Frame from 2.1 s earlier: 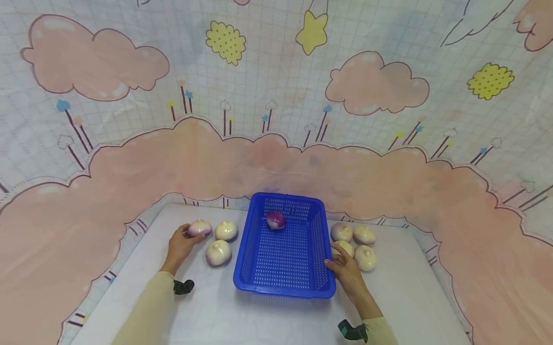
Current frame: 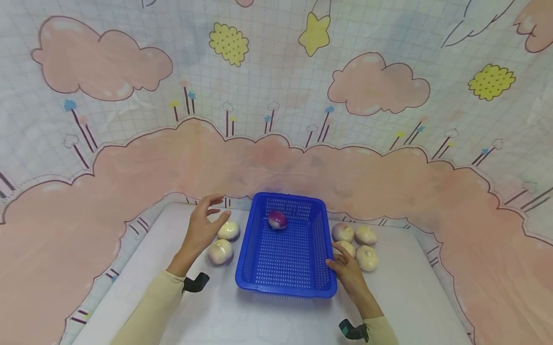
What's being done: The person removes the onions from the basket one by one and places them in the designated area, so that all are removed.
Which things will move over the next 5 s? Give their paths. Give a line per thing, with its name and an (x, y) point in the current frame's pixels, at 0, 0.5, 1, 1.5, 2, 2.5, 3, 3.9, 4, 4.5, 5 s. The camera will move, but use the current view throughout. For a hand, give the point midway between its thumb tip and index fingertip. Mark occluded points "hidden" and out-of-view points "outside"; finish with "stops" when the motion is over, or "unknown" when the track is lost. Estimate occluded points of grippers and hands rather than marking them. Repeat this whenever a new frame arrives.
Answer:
deep purple onion with white top: (277, 220) (277, 220) (277, 220) (277, 220) (278, 220) (277, 220) (278, 221) (288, 224) (288, 224) (291, 218) (285, 207)
left hand: (222, 203) (253, 198) (264, 197) (269, 206) (266, 214) (268, 215) (270, 217) (278, 221) (279, 221) (281, 215) (275, 207)

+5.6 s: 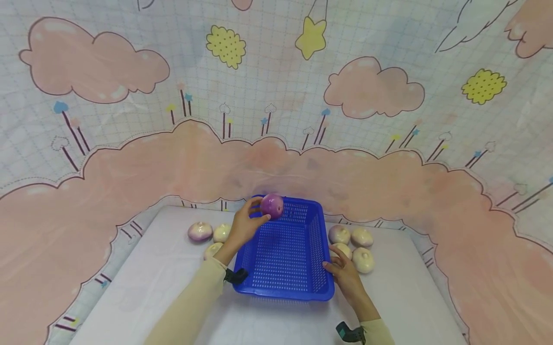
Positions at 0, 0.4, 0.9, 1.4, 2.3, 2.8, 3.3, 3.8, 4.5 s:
deep purple onion with white top: (271, 206) (261, 209) (244, 218) (218, 230) (185, 248) (183, 253) (188, 256) (189, 252) (192, 248)
left hand: (260, 208) (250, 210) (231, 221) (207, 235) (175, 252) (174, 254) (183, 256) (181, 251) (183, 248)

